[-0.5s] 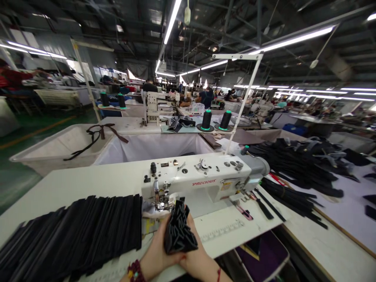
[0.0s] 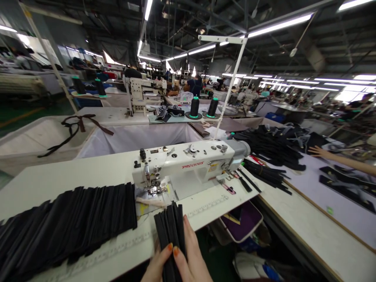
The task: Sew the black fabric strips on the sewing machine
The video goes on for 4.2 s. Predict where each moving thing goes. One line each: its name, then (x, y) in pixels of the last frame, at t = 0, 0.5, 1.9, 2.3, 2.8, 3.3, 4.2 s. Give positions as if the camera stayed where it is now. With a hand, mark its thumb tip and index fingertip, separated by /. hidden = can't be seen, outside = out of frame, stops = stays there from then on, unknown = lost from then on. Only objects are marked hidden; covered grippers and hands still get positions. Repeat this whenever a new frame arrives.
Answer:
handful of black fabric strips: (171, 235) (165, 248) (167, 268) (167, 275) (167, 278) (167, 279) (164, 281)
left hand: (171, 243)/(173, 225) (159, 260)/(168, 243) outside outside/(175, 280) outside outside outside
right hand: (178, 251)/(182, 223) (171, 252)/(172, 246) (172, 268)/(174, 261) (181, 258)/(183, 265) (175, 269)/(178, 279) (181, 264)/(183, 259) (170, 281)/(178, 268)

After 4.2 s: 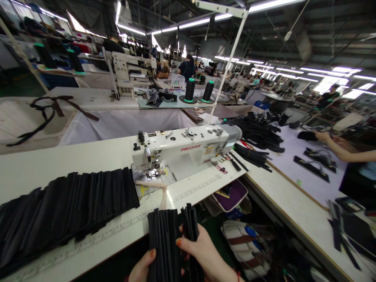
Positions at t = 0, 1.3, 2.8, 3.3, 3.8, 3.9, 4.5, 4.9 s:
handful of black fabric strips: (170, 243) (174, 243) hidden hidden (173, 232) (168, 236) (164, 243) (167, 245)
small bunch of black fabric strips: hidden hidden (278, 181) (282, 183) (280, 192) stops
left hand: (156, 249)/(175, 248) (162, 246)/(177, 238) unknown
right hand: (176, 242)/(181, 233) (177, 241)/(178, 241) (275, 171)/(279, 174) (274, 173)/(276, 175) (176, 252)/(180, 235) (173, 249)/(179, 241) (169, 251)/(177, 242) (177, 238)/(176, 240)

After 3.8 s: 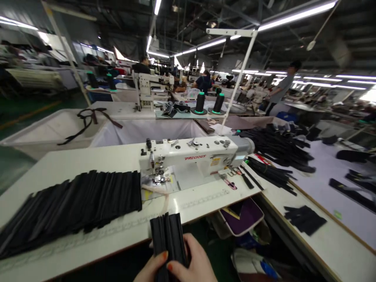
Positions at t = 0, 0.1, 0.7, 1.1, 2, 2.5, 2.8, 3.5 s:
handful of black fabric strips: (168, 243) (163, 246) (158, 253) (160, 255) stops
left hand: (164, 254)/(174, 247) (161, 256)/(170, 250) (155, 258)/(166, 250) (157, 260)/(165, 254) (162, 257)/(168, 249) (162, 257)/(170, 248) (163, 257)/(170, 247) (165, 254)/(171, 244)
right hand: (168, 266)/(175, 249) (164, 261)/(173, 254) (160, 262)/(170, 255) (169, 249)/(170, 252) (169, 256)/(173, 252) (158, 273)/(168, 256) (164, 263)/(169, 259) (161, 272)/(166, 255)

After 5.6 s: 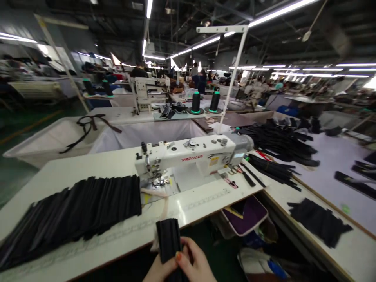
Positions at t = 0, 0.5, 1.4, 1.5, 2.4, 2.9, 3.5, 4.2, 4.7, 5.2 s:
handful of black fabric strips: (170, 245) (159, 255) (161, 257) (162, 257) (162, 259) (166, 260) (165, 262) (169, 262) (166, 265) (170, 263)
left hand: (181, 255)/(183, 246) (165, 265)/(171, 251) (168, 268)/(176, 248) (168, 270)/(175, 245) (169, 263)/(172, 255) (169, 262)/(175, 249) (168, 261)/(171, 254) (170, 263)/(175, 255) stops
right hand: (178, 257)/(176, 246) (169, 254)/(171, 262) (162, 263)/(172, 256) (164, 259)/(173, 256) (184, 235)/(182, 247) (165, 258)/(165, 253) (176, 244)/(176, 247) (169, 255)/(170, 253) (180, 246)/(182, 245) (173, 251)/(176, 256)

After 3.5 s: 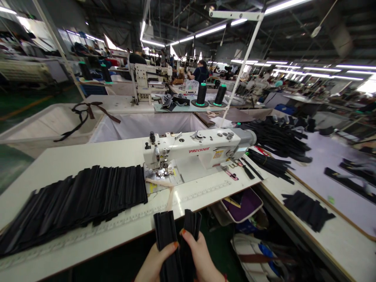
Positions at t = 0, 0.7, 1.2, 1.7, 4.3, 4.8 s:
handful of black fabric strips: hidden hidden hidden hidden (122, 189) (130, 189)
left hand: (178, 242)/(179, 237) (180, 244)/(182, 237) (182, 243)/(183, 240) (181, 242)/(183, 240) (109, 183)/(108, 184) unknown
right hand: (184, 228)/(183, 231) (178, 237)/(178, 236) (188, 230)/(188, 229) (181, 234)/(183, 238) (130, 179)/(132, 177) (131, 174)/(132, 174)

